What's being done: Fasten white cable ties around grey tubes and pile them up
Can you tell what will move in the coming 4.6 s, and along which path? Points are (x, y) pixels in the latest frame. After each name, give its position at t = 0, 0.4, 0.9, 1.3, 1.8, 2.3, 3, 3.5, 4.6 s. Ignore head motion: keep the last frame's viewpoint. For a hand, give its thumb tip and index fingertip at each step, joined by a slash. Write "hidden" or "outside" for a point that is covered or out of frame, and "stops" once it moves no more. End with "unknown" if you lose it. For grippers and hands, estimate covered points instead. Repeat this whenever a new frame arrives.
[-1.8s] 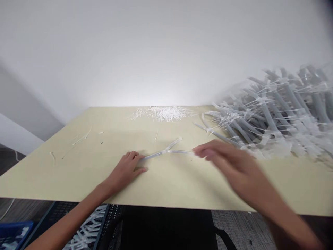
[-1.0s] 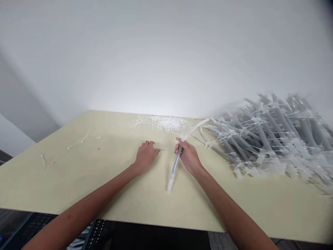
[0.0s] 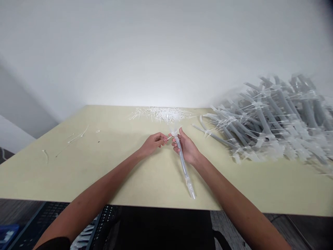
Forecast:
right hand: (181, 129)/(173, 135) (177, 134)/(174, 135) (182, 129)/(173, 134) (183, 127)/(173, 134) (173, 135)/(175, 139) (171, 138)/(174, 140) (172, 138)/(173, 132) (173, 137)/(173, 134) (179, 132)/(171, 130)

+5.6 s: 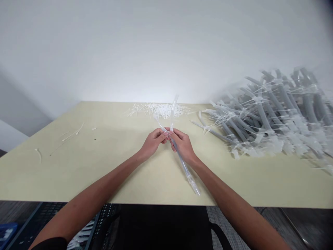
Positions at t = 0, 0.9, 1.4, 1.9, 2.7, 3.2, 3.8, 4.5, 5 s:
grey Y-shaped tube: (176, 148) (181, 137) (180, 140) (177, 142) (183, 141) (181, 144) (178, 146) (180, 143) (181, 146)
white cable tie: (168, 135) (172, 129) hidden hidden hidden hidden hidden hidden hidden
white cable tie: hidden hidden (159, 119) (168, 130) (170, 131) stops
left hand: (168, 132)/(167, 138) (148, 115)/(149, 115) (157, 119)/(156, 122) (166, 130)/(167, 133) (167, 134)/(167, 136) (168, 135)/(167, 139) (169, 134)/(166, 140) (166, 132)/(166, 136) (170, 135)/(168, 140)
right hand: (172, 131)/(166, 129) (181, 127)/(176, 123) (179, 129)/(183, 118) (176, 129)/(171, 129) (178, 129)/(177, 128) (175, 130)/(178, 129) (171, 134)/(174, 129) (174, 134)/(178, 123) (172, 134)/(173, 138)

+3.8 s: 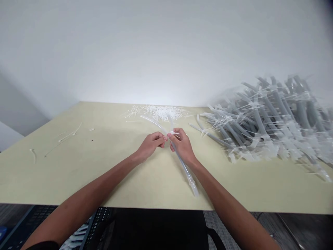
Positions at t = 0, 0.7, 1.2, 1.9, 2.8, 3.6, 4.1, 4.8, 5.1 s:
right hand: (169, 137)/(172, 132) (171, 137)/(176, 126) (170, 137)/(170, 141) (173, 134)/(173, 134) (176, 130)/(168, 136) (176, 131)/(171, 140) (174, 132)/(167, 141) (173, 132)/(170, 138) (175, 131)/(171, 137)

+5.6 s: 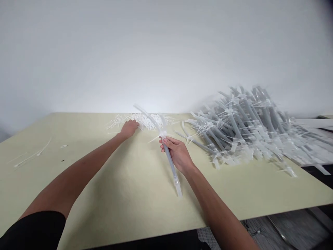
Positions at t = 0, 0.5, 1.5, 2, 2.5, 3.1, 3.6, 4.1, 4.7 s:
grey Y-shaped tube: (166, 148) (168, 148) (164, 152) (162, 152) (160, 153) (164, 153) (162, 156) stops
white cable tie: hidden (145, 133) (150, 145) (152, 146) stops
left hand: (138, 127)/(139, 126) (141, 133)/(142, 137) (144, 144)/(143, 153) (145, 144)/(144, 153) (144, 145)/(148, 152) (149, 148)/(153, 147) (151, 148)/(153, 153) stops
right hand: (166, 140)/(161, 139) (170, 137)/(162, 136) (164, 141)/(159, 143) (164, 141)/(156, 143) (165, 142)/(154, 142) (162, 142)/(156, 140) (158, 144)/(154, 141) (156, 147)/(152, 146) (153, 149)/(153, 144)

